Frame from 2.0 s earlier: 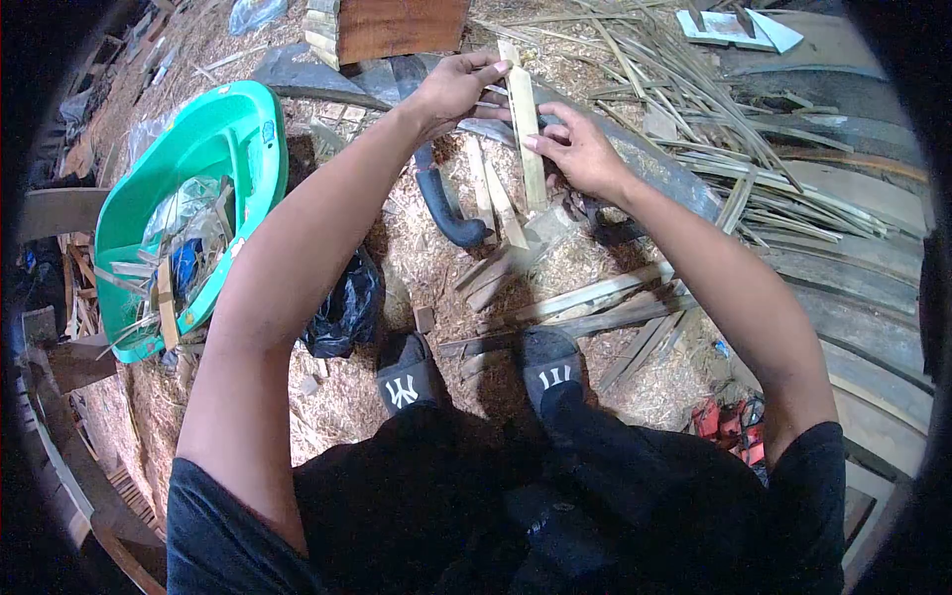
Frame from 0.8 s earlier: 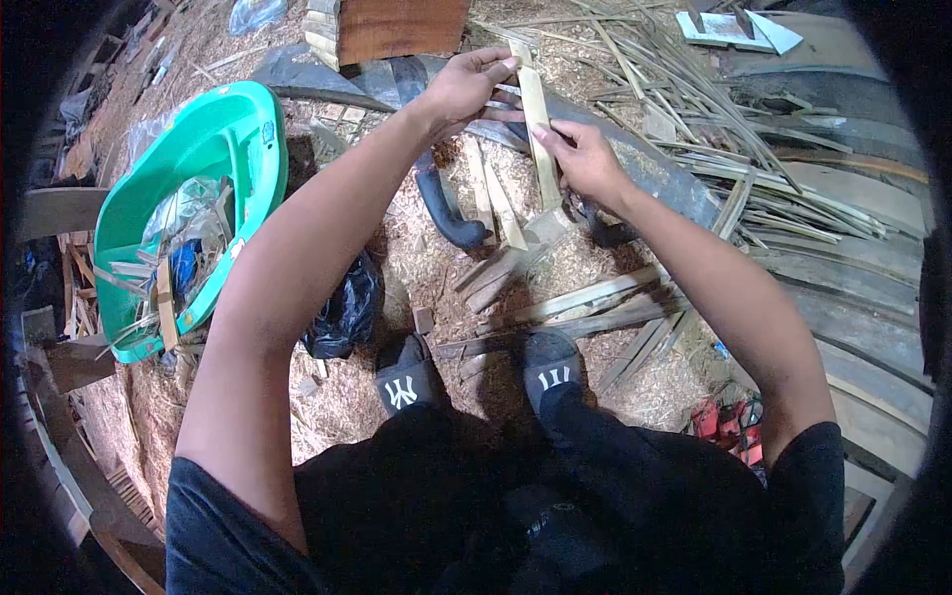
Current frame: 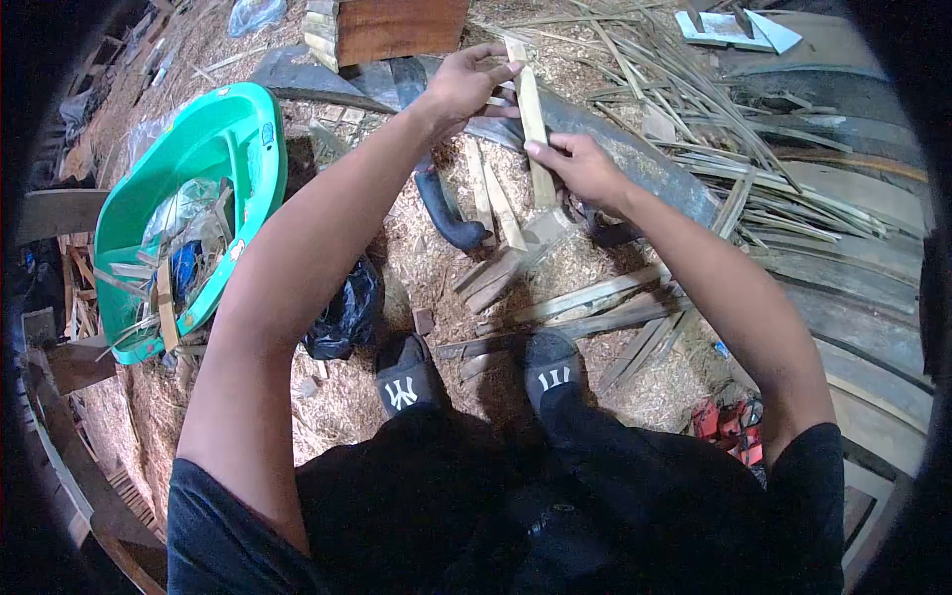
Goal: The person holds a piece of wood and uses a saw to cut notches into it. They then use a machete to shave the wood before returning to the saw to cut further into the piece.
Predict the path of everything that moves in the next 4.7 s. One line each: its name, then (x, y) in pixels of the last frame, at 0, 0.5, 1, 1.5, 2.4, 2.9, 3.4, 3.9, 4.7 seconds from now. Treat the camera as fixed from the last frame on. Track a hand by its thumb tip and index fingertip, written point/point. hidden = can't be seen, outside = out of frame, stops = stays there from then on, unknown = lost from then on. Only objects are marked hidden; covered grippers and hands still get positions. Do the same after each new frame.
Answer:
pale flat wood strip: (533, 122) (530, 117) (537, 112) (474, 122) (438, 143) (493, 149) (492, 151) (498, 143) (504, 139)
hand saw with brown handle: (586, 211) (586, 211) (586, 211) (586, 211) (573, 169) (596, 152) (548, 151) (540, 145) (540, 158)
left hand: (524, 67)/(522, 59) (519, 61)/(517, 54) (540, 81)/(539, 86) (489, 90)/(486, 95) (463, 115)/(471, 128) (507, 129)/(490, 155) (506, 130)/(488, 162) stops
right hand: (532, 138)/(530, 155) (533, 179)/(516, 180) (535, 175)/(523, 180) (557, 193)/(550, 199) (601, 243)/(605, 232) (607, 212)/(600, 235) (574, 203)/(569, 230) (575, 201)/(577, 231) (578, 219)/(579, 249)

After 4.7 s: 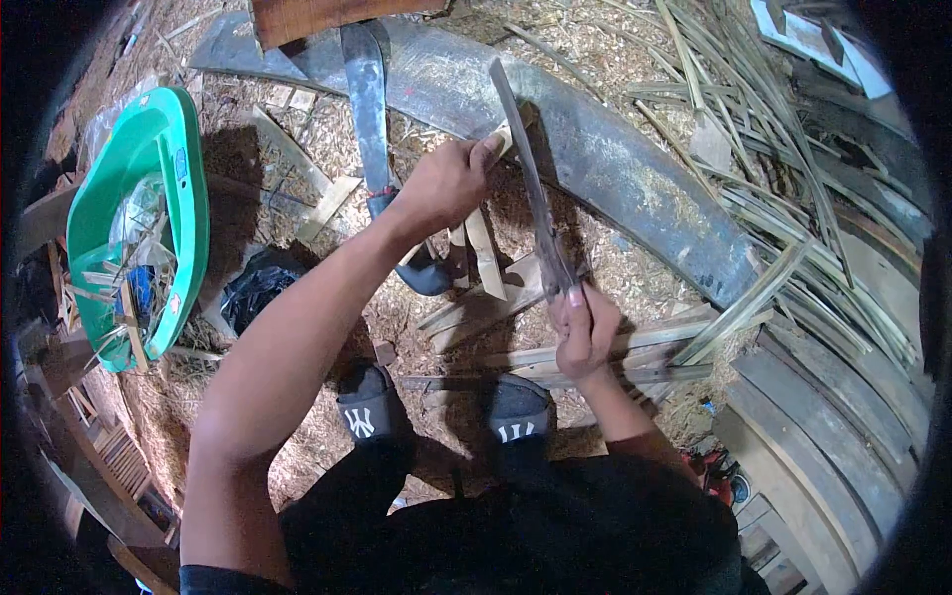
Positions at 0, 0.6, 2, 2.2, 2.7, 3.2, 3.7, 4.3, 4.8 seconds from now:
pale flat wood strip: (494, 147) (494, 144) (500, 149) (512, 162) (514, 162) (524, 174) (513, 143) stops
hand saw with brown handle: (537, 196) (532, 217) (531, 181) (538, 184) (543, 209) (552, 187) (574, 178) (561, 238) (554, 199)
left hand: (493, 141)/(477, 175) (503, 131)/(472, 185) (507, 139)/(485, 188) (512, 161)/(490, 190) (512, 159)/(493, 197) (523, 174)/(504, 200) (511, 141)/(485, 187) (510, 140)/(483, 182) (509, 144)/(484, 194)
right hand: (575, 288)/(568, 320) (578, 307)/(570, 340) (561, 260)/(557, 292) (576, 268)/(570, 305) (569, 296)/(560, 326) (577, 266)/(568, 298) (600, 243)/(583, 280) (576, 306)/(568, 335) (579, 262)/(572, 300)

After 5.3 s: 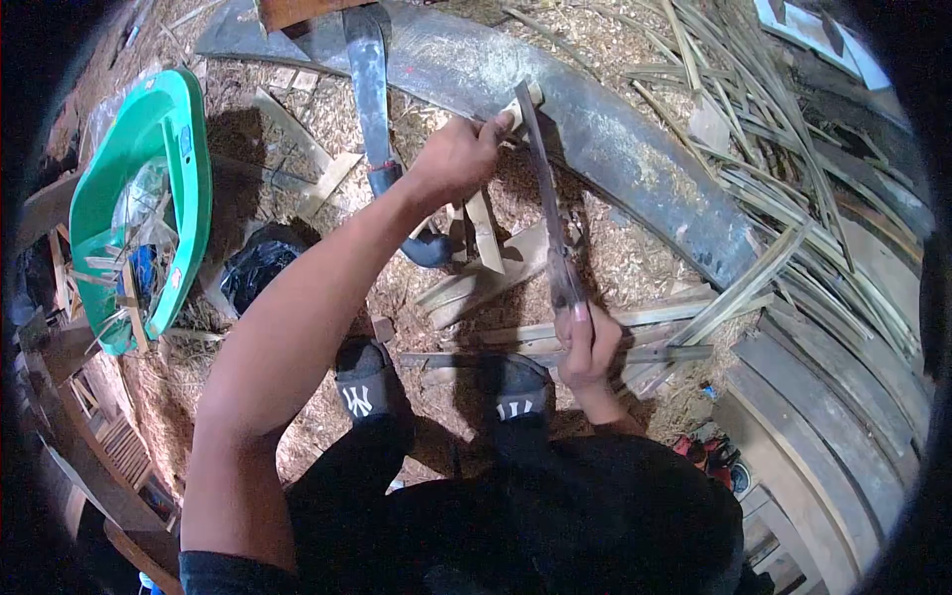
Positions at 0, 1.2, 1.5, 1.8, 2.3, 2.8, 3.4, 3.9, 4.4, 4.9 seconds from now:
pale flat wood strip: (510, 116) (511, 118) (511, 118) (516, 126) (514, 125) (513, 127) (516, 125) (511, 127) (487, 148) (488, 153)
hand saw with brown handle: (550, 211) (537, 150) (537, 146) (543, 171) (546, 196) (549, 190) (551, 214) (546, 109) (645, 198) (603, 206)
right hand: (580, 299)/(568, 326) (570, 252)/(563, 287) (567, 246)/(565, 282) (570, 259)/(563, 293) (568, 296)/(556, 313) (578, 284)/(567, 316) (581, 305)/(570, 336) (587, 196)/(575, 236) (662, 274)/(633, 304) (619, 293)/(597, 294)

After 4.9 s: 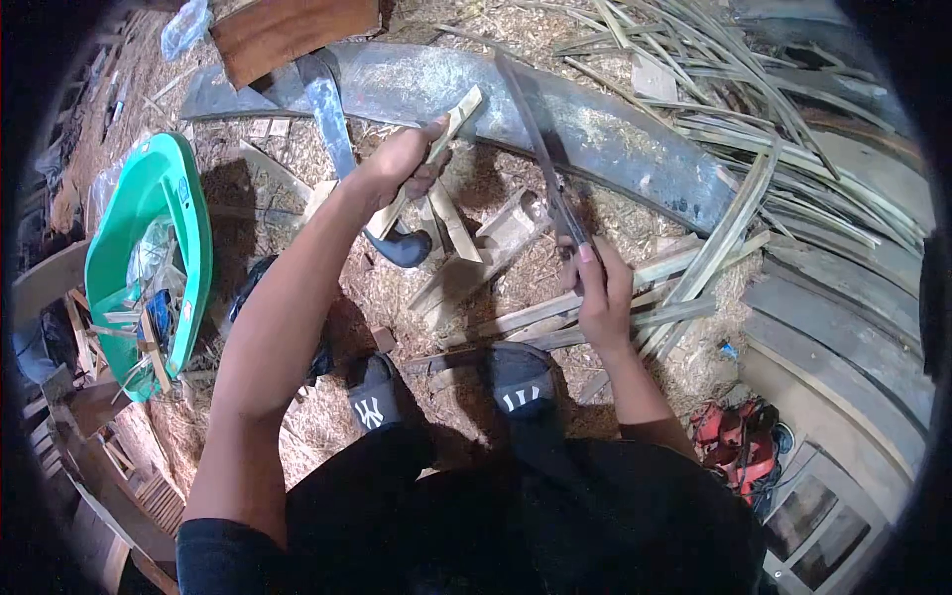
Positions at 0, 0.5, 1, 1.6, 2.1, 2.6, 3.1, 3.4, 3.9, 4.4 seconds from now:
pale flat wood strip: (437, 152) (431, 152) (431, 152) (455, 128) (458, 125) (459, 125) (478, 146) (478, 147) (485, 151) (468, 124)
hand saw with brown handle: (547, 170) (555, 172) (564, 200) (524, 168) (502, 177) (487, 147) (509, 170) (525, 215) (509, 169) (516, 165)
left hand: (441, 118)/(440, 160) (444, 116)/(434, 159) (443, 115)/(430, 157) (451, 117)/(440, 156) (454, 118)/(433, 171) (456, 125)/(433, 172) (467, 149)/(460, 177) (465, 145)/(454, 183) (478, 150)/(461, 187) (460, 117)/(449, 169)
right hand: (584, 248)/(566, 256) (602, 235)/(588, 221) (609, 272)/(588, 267) (555, 263)/(556, 283) (559, 259)/(549, 291) (535, 218)/(539, 255) (546, 241)/(542, 278) (558, 289)/(554, 319) (555, 253)/(542, 281) (559, 243)/(557, 274)

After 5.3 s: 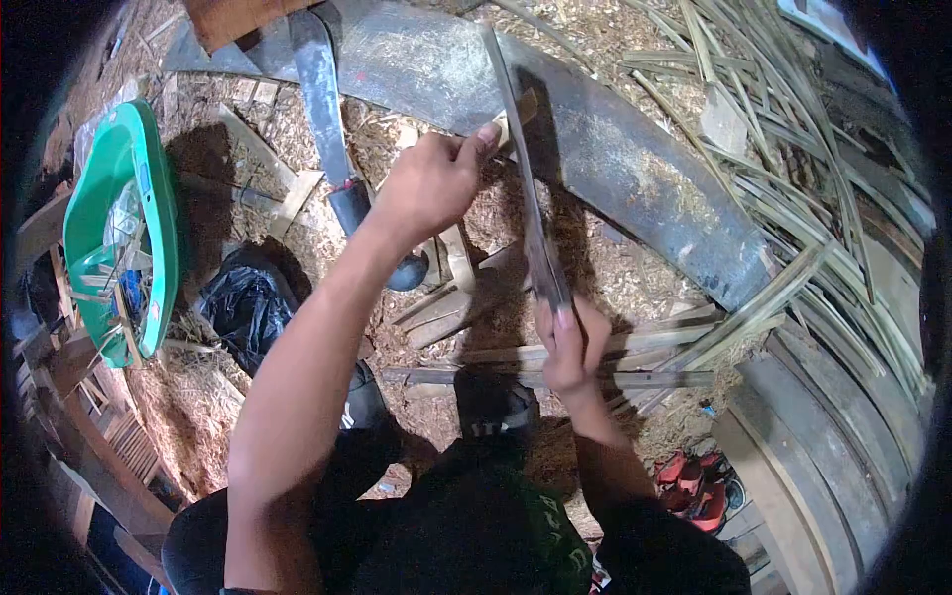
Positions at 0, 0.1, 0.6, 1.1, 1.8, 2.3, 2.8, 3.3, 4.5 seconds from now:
hand saw with brown handle: (530, 190) (540, 243) (535, 191) (537, 204) (541, 244) (529, 180) (540, 244) (528, 179) (541, 255)
right hand: (563, 307)/(554, 335) (566, 354)/(559, 375) (572, 307)/(549, 322) (570, 345)/(552, 361) (573, 352)/(554, 374) (563, 299)/(548, 319) (570, 359)/(550, 377) (563, 300)/(547, 323) (562, 349)/(544, 364)

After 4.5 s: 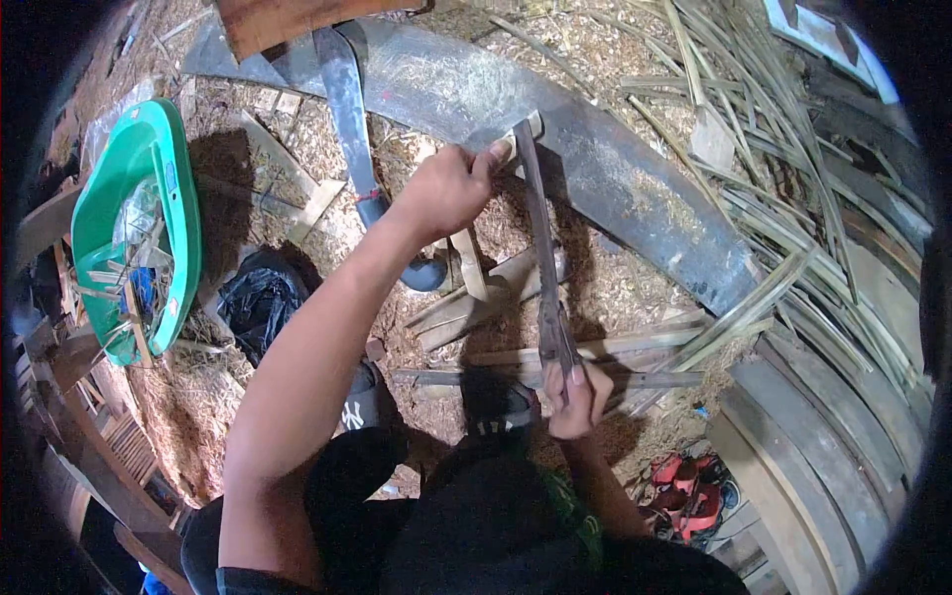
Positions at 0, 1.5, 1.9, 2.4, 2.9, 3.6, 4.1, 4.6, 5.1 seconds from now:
hand saw with brown handle: (546, 263) (541, 243) (548, 170) (592, 199) (606, 237) (602, 231) (601, 227) (566, 230) (547, 236)
left hand: (496, 147)/(466, 188) (501, 147)/(468, 186) (510, 144)/(475, 179) (516, 143)/(471, 174) (503, 139)/(478, 190) (502, 135)/(482, 186) (502, 135)/(477, 181) (510, 146)/(473, 188) (515, 148)/(474, 195)
right hand: (564, 347)/(548, 362) (566, 332)/(553, 358) (611, 251)/(588, 293) (633, 297)/(597, 327) (628, 322)/(598, 343) (629, 318)/(601, 341) (629, 316)/(603, 339) (591, 325)/(573, 340) (573, 332)/(562, 355)

